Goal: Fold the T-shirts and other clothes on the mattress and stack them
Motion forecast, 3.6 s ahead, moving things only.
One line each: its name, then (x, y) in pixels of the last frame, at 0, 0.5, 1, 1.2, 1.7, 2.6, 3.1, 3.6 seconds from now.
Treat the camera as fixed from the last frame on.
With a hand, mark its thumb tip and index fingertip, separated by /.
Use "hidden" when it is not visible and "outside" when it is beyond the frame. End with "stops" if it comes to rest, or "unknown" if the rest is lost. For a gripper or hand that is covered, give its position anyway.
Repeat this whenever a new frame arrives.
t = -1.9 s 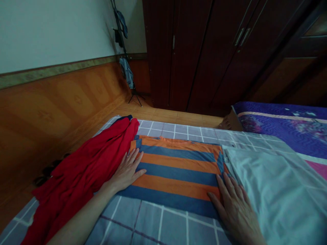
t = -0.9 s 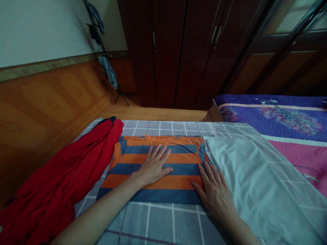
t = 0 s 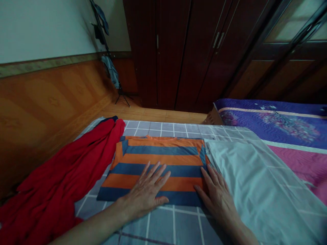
orange and blue striped T-shirt: (158, 168) (158, 168) (157, 168) (157, 168) (140, 168) (135, 163) (138, 166) (145, 182)
left hand: (167, 202)/(170, 174) (134, 187)/(137, 167) (129, 185)/(132, 167) (127, 182)/(131, 167) (109, 162)/(119, 159) (106, 173)/(112, 157) (115, 183)/(118, 161) (120, 156)/(121, 158)

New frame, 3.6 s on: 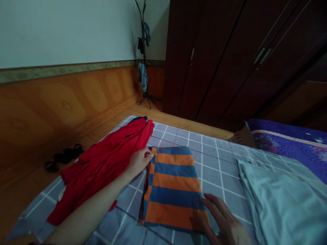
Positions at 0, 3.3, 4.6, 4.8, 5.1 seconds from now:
left hand: (153, 154)/(152, 157) (150, 188)/(151, 169) (183, 191)/(186, 172) (194, 194)/(196, 175) (197, 180)/(197, 162)
right hand: (201, 215)/(199, 200) (186, 222)/(181, 220) (179, 238)/(177, 213) (181, 222)/(175, 212) (181, 222)/(175, 213)

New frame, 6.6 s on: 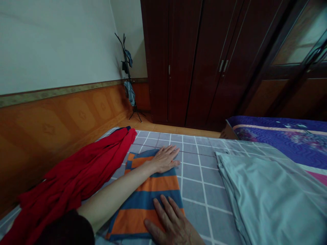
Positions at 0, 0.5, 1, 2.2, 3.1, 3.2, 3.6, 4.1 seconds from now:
left hand: (181, 164)/(181, 151) (172, 168)/(171, 153) (154, 158)/(153, 146) (145, 195)/(151, 176) (145, 223)/(154, 186) (138, 193)/(143, 171) (122, 181)/(121, 170) (119, 196)/(125, 185)
right hand: (157, 229)/(146, 219) outside/(146, 221) outside/(147, 222) outside/(145, 222) unknown

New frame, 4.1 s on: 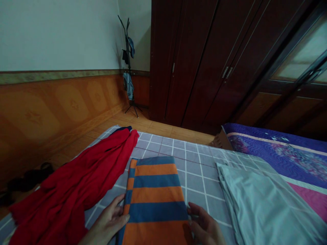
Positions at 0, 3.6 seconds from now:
orange and blue striped T-shirt: (155, 200) (274, 235)
left hand: (128, 210)/(129, 194) (258, 244)/(248, 208)
right hand: (187, 216)/(186, 205) outside/(324, 237)

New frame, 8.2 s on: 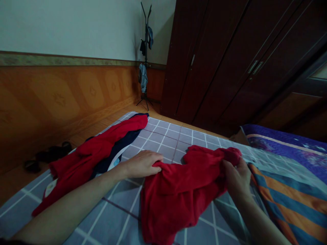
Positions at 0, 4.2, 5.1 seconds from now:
red T-shirt with cartoon eyes: (184, 185) (169, 186) (171, 172)

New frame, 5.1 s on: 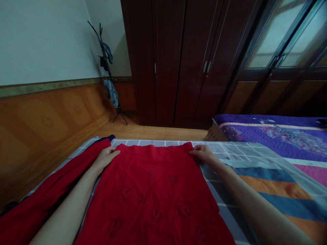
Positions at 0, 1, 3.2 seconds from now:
red T-shirt with cartoon eyes: (153, 197) (158, 194) (163, 189)
left hand: (121, 150)/(119, 152) (128, 148)/(127, 140) (127, 145)/(128, 145)
right hand: (190, 152)/(193, 154) (197, 149)/(196, 149) (200, 145)/(198, 143)

